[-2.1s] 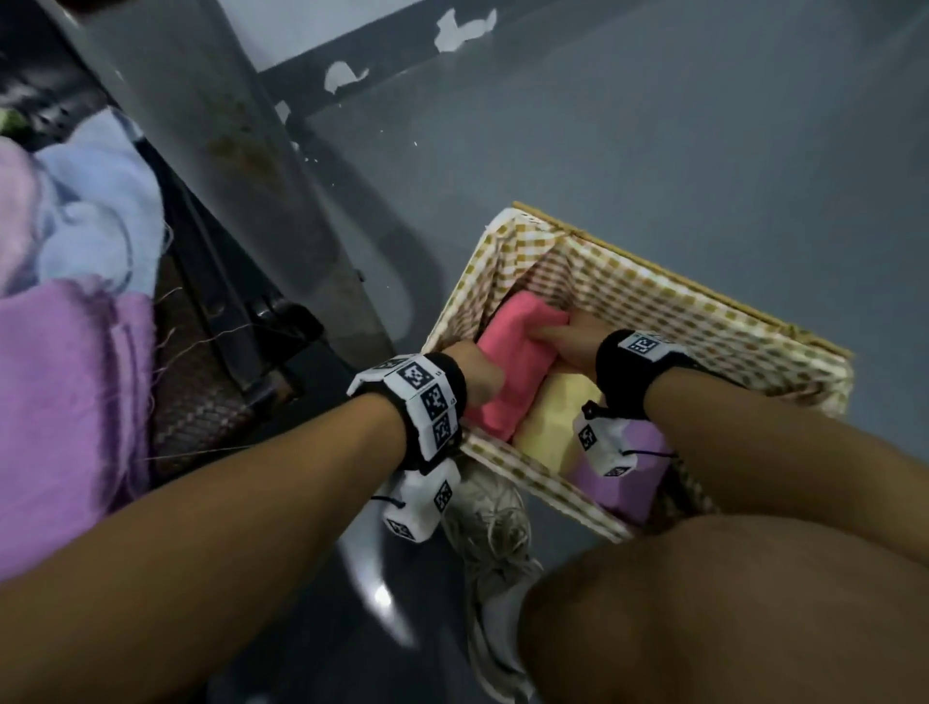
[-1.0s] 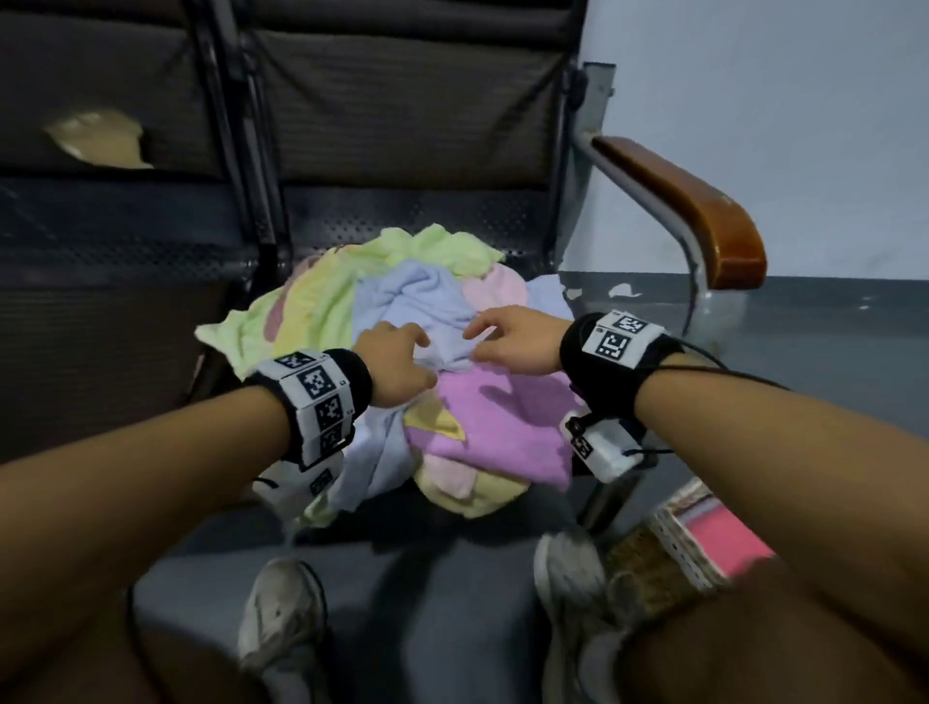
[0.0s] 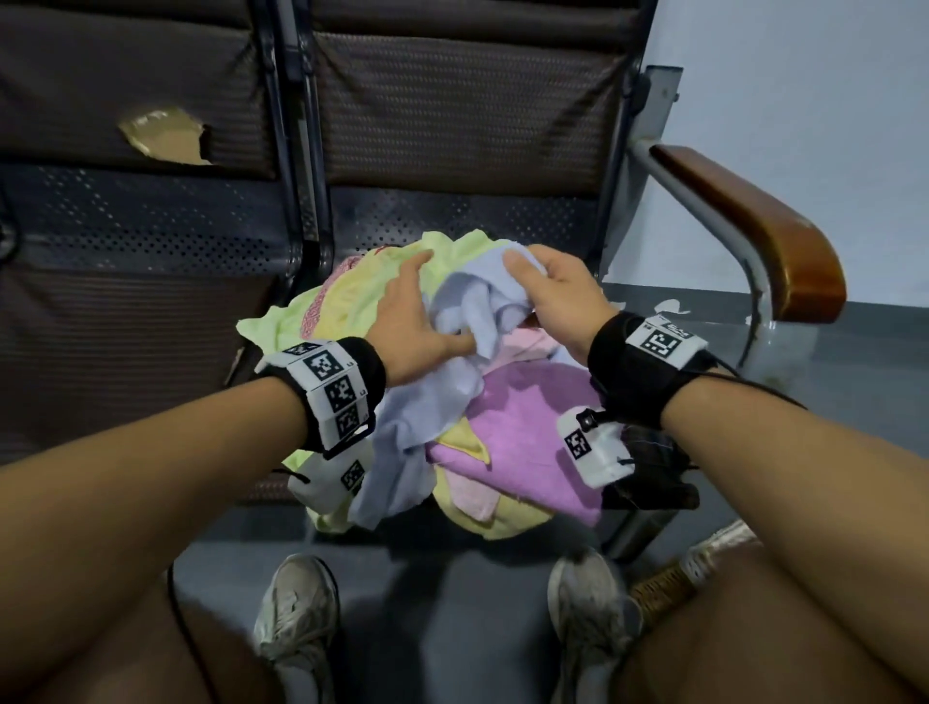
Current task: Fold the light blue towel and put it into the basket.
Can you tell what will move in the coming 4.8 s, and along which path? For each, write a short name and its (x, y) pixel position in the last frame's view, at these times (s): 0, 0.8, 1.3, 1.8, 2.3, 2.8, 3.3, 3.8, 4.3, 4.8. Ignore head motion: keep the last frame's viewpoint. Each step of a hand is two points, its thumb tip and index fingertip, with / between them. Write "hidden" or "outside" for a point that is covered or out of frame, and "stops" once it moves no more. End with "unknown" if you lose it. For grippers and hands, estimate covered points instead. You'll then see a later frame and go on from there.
light blue towel: (457, 341) (462, 357) (459, 340) (455, 322) (434, 317) (451, 310) (454, 347) (463, 324) (500, 254) (497, 262)
left hand: (480, 337)/(439, 270) (461, 285)/(465, 287) (427, 232)/(440, 229) (392, 221)/(400, 219) (413, 206)/(427, 211) (377, 208)/(390, 215) (333, 266)/(339, 247) (316, 252)/(346, 251) (352, 142)/(355, 132) (340, 48)/(359, 97)
right hand: (510, 252)/(503, 280) (519, 315)/(517, 330) (506, 313)/(507, 286) (530, 285)/(495, 261) (452, 327)/(464, 355) (514, 280)/(510, 301) (537, 329)/(545, 349) (604, 283)/(574, 271) (616, 105)/(654, 159) (640, 111)/(634, 150)

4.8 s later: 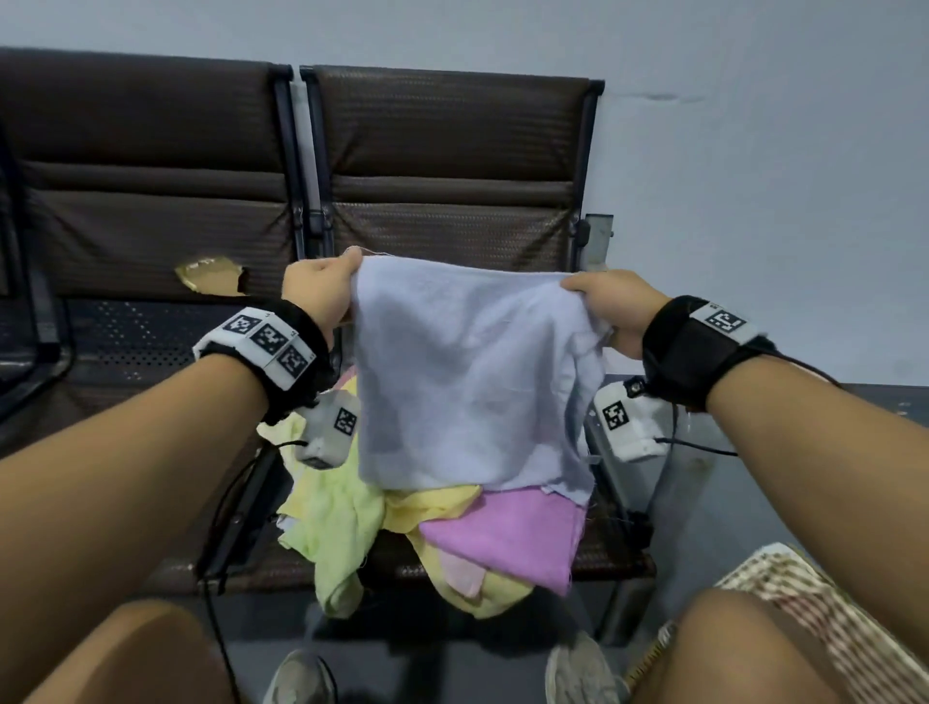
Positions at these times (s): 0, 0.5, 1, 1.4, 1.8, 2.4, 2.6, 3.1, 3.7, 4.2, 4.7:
light blue towel: (472, 375) (482, 395) (490, 390) (475, 248) (458, 425) (455, 438) (452, 441) (452, 439) (461, 463) (467, 446) (584, 464)
left hand: (360, 248)/(371, 274) (454, 295)/(478, 299) (457, 258)/(459, 269) (437, 222)/(438, 213) (416, 449)/(424, 450) (419, 403)/(420, 411) (411, 395)/(396, 386) (426, 499)/(436, 445) (427, 427)/(409, 454) (464, 417)/(450, 410) (575, 479)/(575, 462)
right hand: (558, 279)/(561, 298) (511, 313)/(503, 304) (521, 296)/(545, 302) (538, 221)/(533, 241) (518, 443)/(523, 453) (503, 397)/(509, 407) (491, 386)/(492, 370) (497, 457)/(488, 454) (501, 439)/(523, 456) (485, 427)/(485, 387) (614, 402)/(604, 403)

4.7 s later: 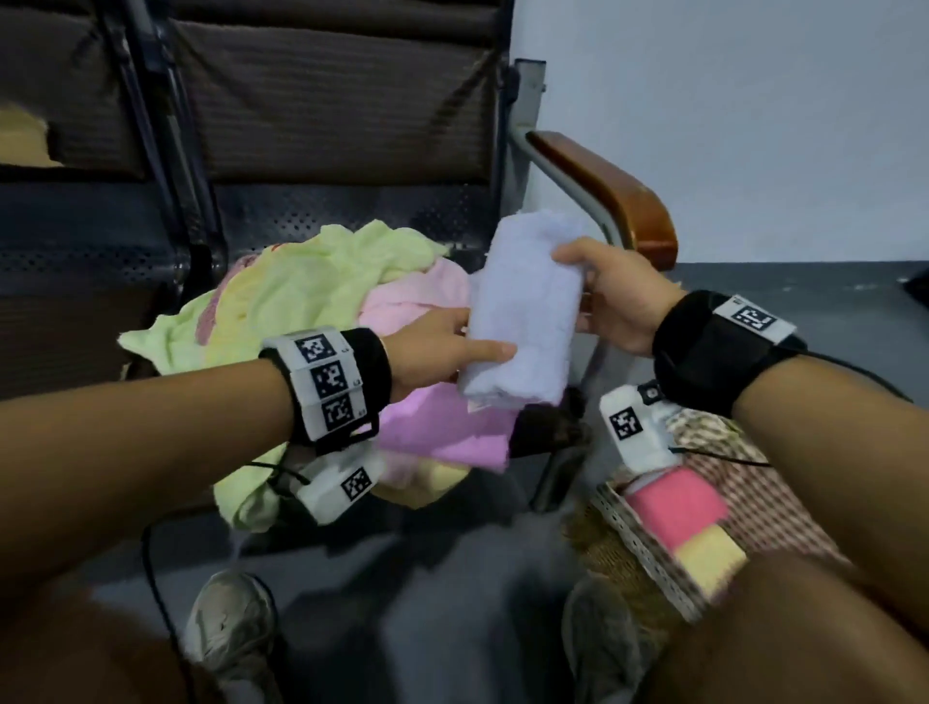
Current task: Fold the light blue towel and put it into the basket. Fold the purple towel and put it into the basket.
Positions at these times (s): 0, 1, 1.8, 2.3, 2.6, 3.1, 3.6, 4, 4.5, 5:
light blue towel: (525, 311) (713, 558) (743, 535) hidden hidden hidden hidden hidden hidden hidden
purple towel: (447, 424) (447, 424) (447, 424) (447, 424) (444, 406) (417, 344) (411, 321) (349, 344) (346, 316) (367, 329)
left hand: (512, 349)/(510, 334) (681, 555)/(665, 548) (583, 348)/(584, 349) (391, 411)/(382, 374) (390, 379)/(384, 370) (362, 264)/(365, 257) (377, 279)/(367, 277) (316, 259)/(324, 239) (318, 251)/(308, 223) (319, 266)/(320, 231)
right hand: (553, 257)/(542, 263) (722, 551)/(717, 564) (578, 347)/(566, 358) (424, 370)/(429, 348) (439, 359)/(449, 345) (419, 286)/(408, 289) (421, 271)/(418, 266) (393, 343)/(385, 313) (410, 282)/(395, 300) (397, 300)/(396, 298)

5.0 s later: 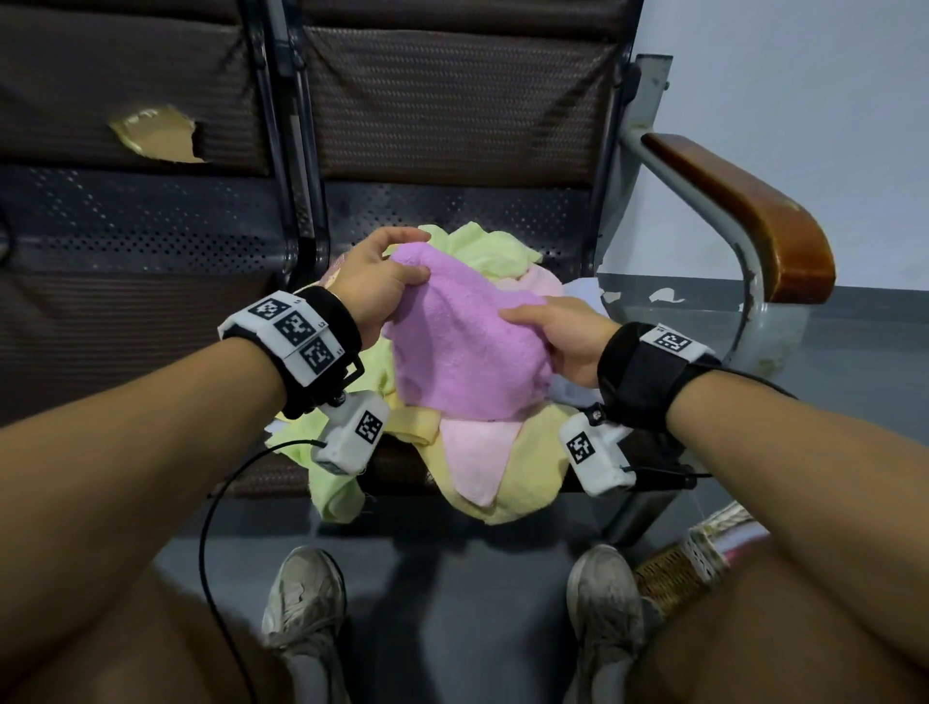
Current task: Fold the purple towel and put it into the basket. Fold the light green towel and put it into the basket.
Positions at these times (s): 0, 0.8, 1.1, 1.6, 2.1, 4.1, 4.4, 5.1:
purple towel: (462, 337) (487, 335) (488, 318) (504, 353) (522, 337) outside outside hidden
left hand: (426, 273)/(431, 237) (426, 293)/(439, 257) (431, 248)/(439, 263) (457, 325)/(464, 298) (434, 341)/(465, 307) (891, 668)/(853, 660) (884, 511)/(884, 520) (463, 380)/(448, 352)
right hand: (499, 312)/(496, 309) (529, 308)/(545, 319) (530, 286)/(538, 284) (532, 350)/(527, 336) (576, 340)/(555, 306) (925, 670)/outside (854, 525)/(831, 529) (506, 375)/(504, 366)

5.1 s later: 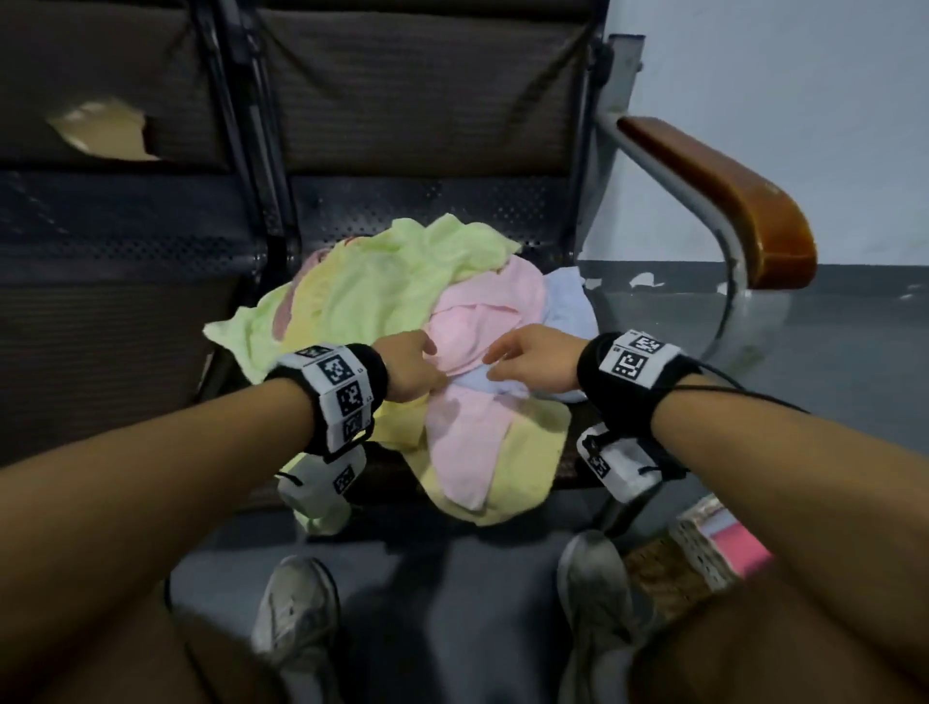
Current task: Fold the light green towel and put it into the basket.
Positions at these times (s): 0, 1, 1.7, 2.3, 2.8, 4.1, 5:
light green towel: (385, 283) (411, 283) (409, 308) (448, 343) (433, 316) (446, 305) (428, 310)
left hand: (446, 382)/(429, 352) (391, 348)/(394, 353) (368, 256)/(375, 287) (482, 339)/(445, 321) (407, 232)/(431, 254) (368, 236)/(374, 215) (377, 227)/(392, 226)
right hand: (490, 375)/(488, 365) (445, 321)/(427, 320) (435, 290)/(469, 270) (473, 274)/(445, 255) (493, 281)/(503, 300) (527, 284)/(493, 273) (439, 340)/(466, 347)

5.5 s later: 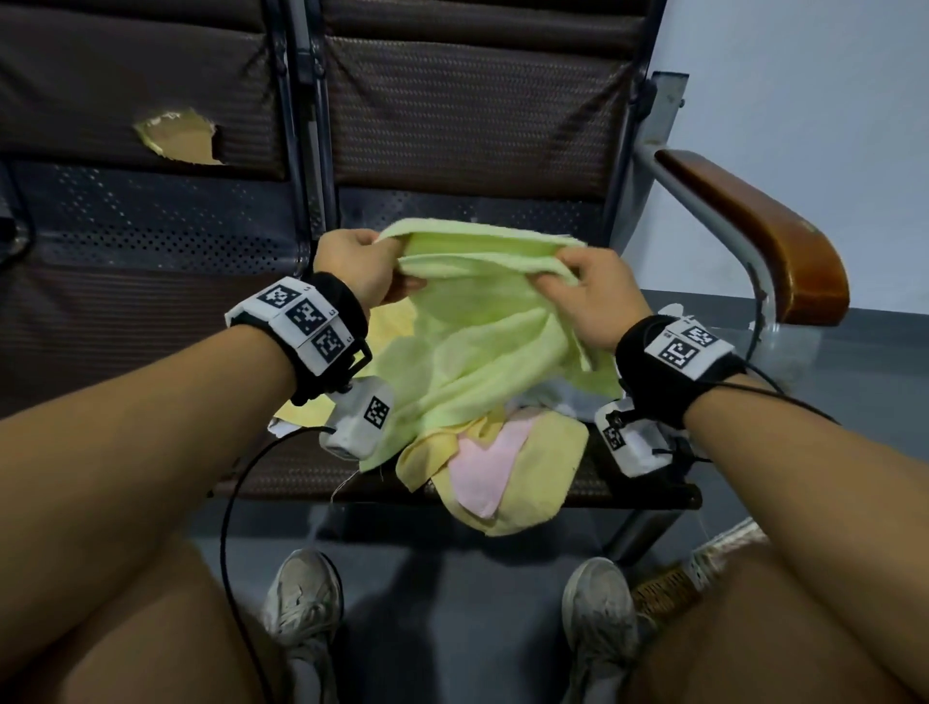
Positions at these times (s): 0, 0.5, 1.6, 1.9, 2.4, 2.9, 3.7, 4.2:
light green towel: (464, 334) (464, 348) (475, 298) (475, 256) (516, 209) (519, 239) (535, 285) (542, 265)
left hand: (398, 242)/(406, 249) (388, 285)/(389, 281) (321, 138)/(332, 200) (341, 70)/(356, 102) outside/(369, 14) (347, 3)/(341, 64) (484, 183)/(485, 183) (511, 143)/(516, 149)
right hand: (532, 272)/(546, 293) (570, 300)/(546, 297) (601, 218)/(597, 245) (651, 138)/(641, 169) (733, 89)/(722, 114) (679, 81)/(670, 114) (590, 98)/(551, 115) (600, 100)/(575, 110)

